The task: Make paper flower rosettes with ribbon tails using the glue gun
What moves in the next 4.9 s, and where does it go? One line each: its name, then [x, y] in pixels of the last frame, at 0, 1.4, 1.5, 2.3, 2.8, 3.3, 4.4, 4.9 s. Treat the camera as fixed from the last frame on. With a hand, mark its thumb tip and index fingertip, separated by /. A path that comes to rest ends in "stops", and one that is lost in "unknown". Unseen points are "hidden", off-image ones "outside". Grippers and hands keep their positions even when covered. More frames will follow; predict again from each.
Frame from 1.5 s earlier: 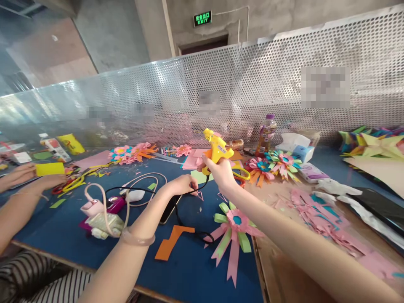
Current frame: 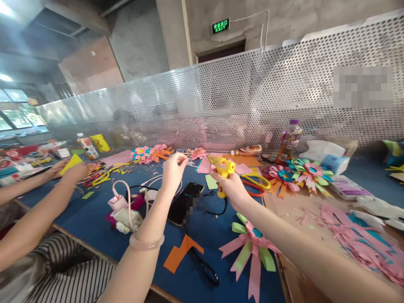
yellow hot glue gun: [223, 168] [225, 173] [225, 173] [225, 174] [225, 172] [226, 172] [221, 155] [193, 162]
thin pink paper loop: [191, 160] [197, 160] [197, 160] [197, 160] [199, 159] [195, 156] [189, 156] [181, 156]
left hand: [188, 160]/[188, 160] [192, 158]/[194, 158] [192, 158]/[195, 159] [192, 158]/[195, 159] [194, 158]/[196, 159] [191, 157]/[193, 156] [187, 157]/[187, 155] [181, 155]/[180, 154]
right hand: [211, 172]/[214, 174] [213, 182]/[217, 185] [213, 182]/[217, 185] [215, 182]/[220, 186] [215, 181]/[219, 185] [215, 181]/[218, 185] [212, 155]/[211, 156] unknown

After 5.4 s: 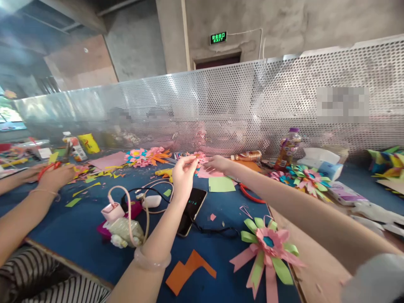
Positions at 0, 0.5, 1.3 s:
thin pink paper loop: [199, 160] [250, 193] [265, 206]
left hand: [199, 161]/[197, 159] [250, 198]/[252, 191] [261, 203]/[260, 200]
right hand: [204, 155]/[203, 157] [254, 201]/[251, 202] [268, 206]/[268, 210]

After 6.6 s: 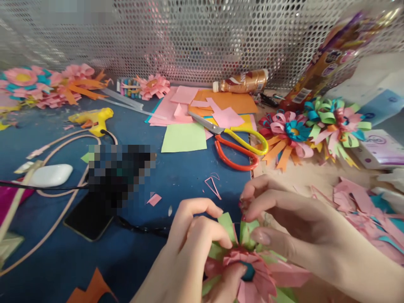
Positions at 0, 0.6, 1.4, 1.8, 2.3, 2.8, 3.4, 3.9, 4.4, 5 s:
yellow hot glue gun: [93, 120] [93, 120] [93, 120] [93, 120] [77, 121] [98, 112] [208, 94] [224, 82] [219, 90] [229, 95]
thin pink paper loop: [240, 235] [240, 235] [245, 215] [261, 238] hidden hidden hidden hidden hidden hidden
thin pink paper loop: [213, 186] [213, 186] [213, 186] [213, 186] [213, 186] [213, 186] [213, 186] [213, 186] [209, 186] [196, 156]
pink and green paper rosette with tails: [247, 272] [239, 260] [226, 222] [230, 235] [231, 263] stops
left hand: [225, 260]/[232, 253] [228, 251]/[227, 243] [222, 236]/[198, 183] [235, 270]/[199, 188] [95, 121]/[61, 99] [94, 117]/[42, 104] [161, 102]/[151, 87] [206, 196]/[210, 189] [206, 193]/[207, 191] [198, 171]/[197, 172]
right hand: [258, 240]/[248, 230] [264, 199]/[234, 195] [235, 239]/[232, 165] [241, 284]/[226, 174] [241, 279]/[224, 189] [237, 223]/[240, 157] [184, 79]/[180, 86] unknown

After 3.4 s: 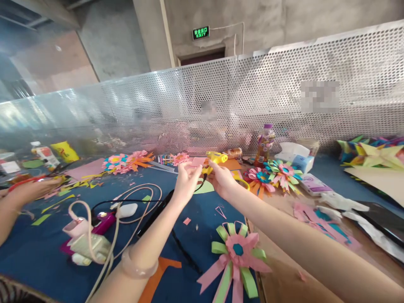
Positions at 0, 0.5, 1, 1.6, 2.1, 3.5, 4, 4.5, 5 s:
yellow hot glue gun: [215, 161] [221, 157] [219, 160] [224, 161] [220, 170] [216, 174] stops
thin pink paper loop: [220, 212] [220, 212] [221, 211] [212, 191] [182, 169] [185, 164] stops
left hand: [202, 167]/[196, 162] [219, 212]/[221, 208] [219, 211]/[220, 211] [214, 196]/[213, 198] [183, 169]/[177, 165] [182, 167]/[176, 161] stops
right hand: [208, 160]/[206, 162] [215, 168]/[210, 173] [215, 169]/[209, 174] [217, 169]/[214, 172] [205, 179]/[207, 183] [204, 181]/[209, 195] [204, 181]/[209, 194] [203, 183]/[207, 193] [202, 184]/[204, 193]

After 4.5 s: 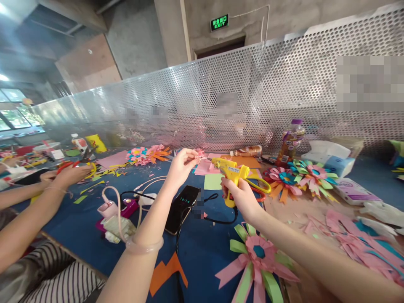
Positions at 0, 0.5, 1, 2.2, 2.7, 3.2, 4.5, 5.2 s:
yellow hot glue gun: [232, 172] [230, 173] [233, 171] [218, 143] [192, 156] [167, 169] stops
thin pink paper loop: [203, 158] [200, 158] [202, 157] [162, 142] [175, 148] [192, 152] [242, 222] [245, 226]
pink and green paper rosette with tails: [259, 253] [259, 253] [259, 253] [259, 253] [259, 253] [259, 253] [263, 254] [257, 245]
left hand: [200, 160]/[197, 156] [199, 158]/[197, 156] [201, 159]/[198, 156] [164, 146]/[157, 145] [175, 151]/[168, 149] [193, 154]/[188, 152] [239, 224]/[240, 216] [240, 228]/[243, 226]
right hand: [222, 178]/[226, 189] [222, 179]/[223, 189] [224, 176]/[224, 186] [208, 153]/[212, 162] unknown

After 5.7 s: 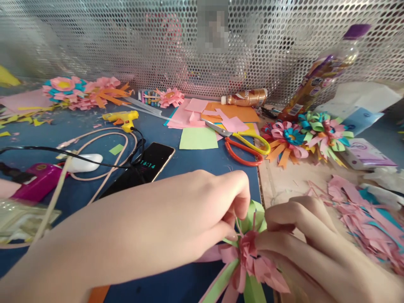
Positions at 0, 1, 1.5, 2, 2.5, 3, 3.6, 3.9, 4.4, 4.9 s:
thin pink paper loop: [241, 226] [242, 228] [241, 229] [237, 225] [232, 216] [225, 216] [230, 213] [228, 215] stops
pink and green paper rosette with tails: [252, 251] [252, 250] [252, 250] [251, 250] [247, 247] [249, 245] [247, 242] [247, 243] [246, 242] [243, 241]
left hand: [228, 229]/[236, 229] [231, 231]/[236, 230] [230, 234]/[235, 232] [230, 234]/[236, 229] [228, 213]/[229, 212] [230, 206]/[219, 209] [232, 211]/[223, 215] [236, 209]/[226, 215] [231, 203]/[217, 208] [227, 198]/[207, 210]
right hand: [271, 253]/[256, 245] [271, 249]/[257, 245] [273, 249]/[257, 248] [270, 247]/[251, 241] [269, 243]/[249, 235] [275, 266]/[258, 266] [264, 256]/[250, 248] [261, 258]/[246, 247] [258, 256]/[242, 237] [252, 252]/[235, 234]

